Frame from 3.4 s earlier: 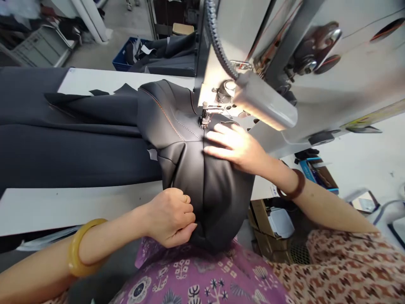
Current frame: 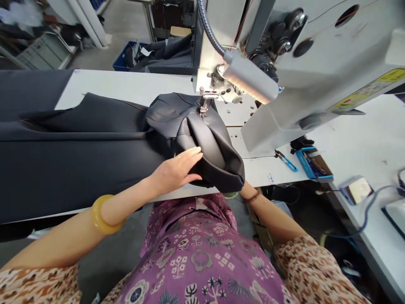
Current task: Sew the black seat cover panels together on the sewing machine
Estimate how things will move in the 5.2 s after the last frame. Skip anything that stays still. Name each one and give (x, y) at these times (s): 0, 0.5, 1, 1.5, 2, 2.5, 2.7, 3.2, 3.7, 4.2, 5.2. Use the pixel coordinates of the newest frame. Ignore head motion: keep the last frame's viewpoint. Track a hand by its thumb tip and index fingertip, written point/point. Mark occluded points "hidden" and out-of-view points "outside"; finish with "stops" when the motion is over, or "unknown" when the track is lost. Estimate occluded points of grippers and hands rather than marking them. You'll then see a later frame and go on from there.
black leather seat cover: (168, 135) (174, 129) (166, 130) (165, 119) (160, 112) (157, 109) (157, 107) (173, 147) (163, 122) (161, 113) (162, 113)
left hand: (202, 179)/(204, 157) (220, 162)/(210, 155) (191, 169)/(180, 167) (180, 156)/(201, 148) (175, 142)/(197, 140) (179, 135)/(195, 129) (173, 140)/(179, 113) (168, 138)/(188, 122) (180, 158)/(198, 152) (177, 146)/(196, 145) (160, 133)/(160, 140)

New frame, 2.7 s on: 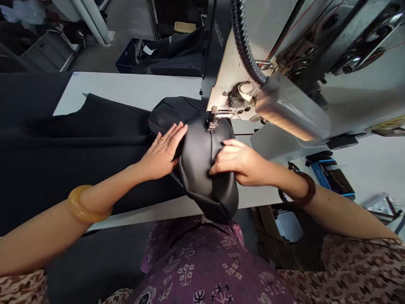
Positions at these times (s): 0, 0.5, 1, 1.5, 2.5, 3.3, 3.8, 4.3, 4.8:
black leather seat cover: (161, 122) (179, 168) (168, 139) (165, 130) (166, 127) (167, 128) (164, 110) (169, 126) (172, 137)
left hand: (178, 156)/(186, 127) (173, 156)/(196, 139) (187, 182)/(207, 173) (184, 168)/(205, 165) (164, 148)/(165, 154) (184, 169)/(196, 169) (181, 150)/(199, 153) unknown
right hand: (230, 167)/(214, 173) (221, 183)/(208, 187) (233, 160)/(224, 165) (233, 150)/(222, 156) (222, 174)/(219, 179) (238, 159)/(225, 161) (231, 144)/(223, 147) (230, 170)/(236, 164) (224, 186)/(223, 188)

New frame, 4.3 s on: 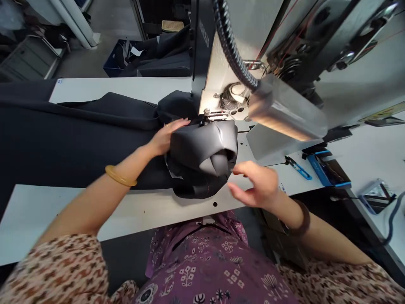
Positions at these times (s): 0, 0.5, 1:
black leather seat cover: (161, 130) (166, 140) (163, 158)
right hand: (227, 171)/(232, 164) (222, 186)/(222, 187) (217, 163)/(222, 162)

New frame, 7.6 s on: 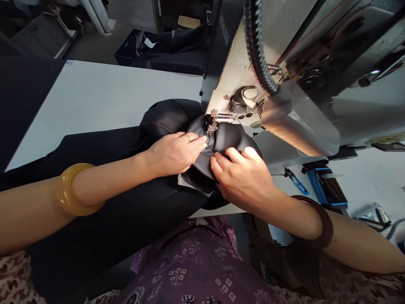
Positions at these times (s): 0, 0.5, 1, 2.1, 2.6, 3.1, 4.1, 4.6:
black leather seat cover: (158, 187) (159, 186) (154, 184) (158, 183) (159, 174) (165, 179) (163, 178) (166, 178)
left hand: (191, 155)/(205, 146) (194, 149)/(203, 143) (197, 150)/(208, 141) (184, 145)/(199, 145) (194, 140)/(202, 141) (197, 141)/(203, 138) (196, 139)/(203, 137) (194, 135)/(200, 133)
right hand: (219, 171)/(218, 167) (215, 165)/(210, 156) (218, 158)/(214, 154) (214, 150)/(209, 145) (221, 150)/(213, 143) (226, 144)/(214, 139) (224, 147)/(214, 143) (224, 141)/(216, 140)

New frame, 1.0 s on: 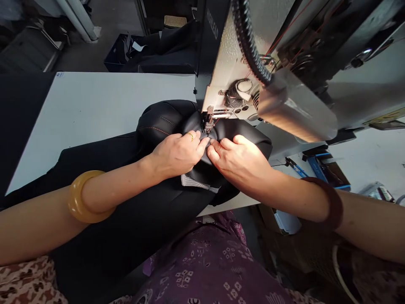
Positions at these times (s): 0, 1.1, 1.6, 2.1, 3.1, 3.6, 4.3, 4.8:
black leather seat cover: (158, 187) (162, 186) (162, 176) (168, 181) (166, 181) (170, 180) (164, 180) (167, 178)
left hand: (197, 149)/(207, 139) (184, 145)/(199, 144) (194, 139)/(201, 139) (197, 140)/(202, 137) (195, 138)/(201, 136) (193, 135)/(198, 132) (201, 141)/(198, 136) (200, 137)/(197, 133)
right hand: (220, 155)/(214, 151) (214, 148)/(209, 143) (221, 146)/(212, 140) (226, 139)/(213, 136) (223, 143)/(214, 140) (223, 137)/(216, 137) (212, 150)/(213, 142) (211, 144)/(212, 140)

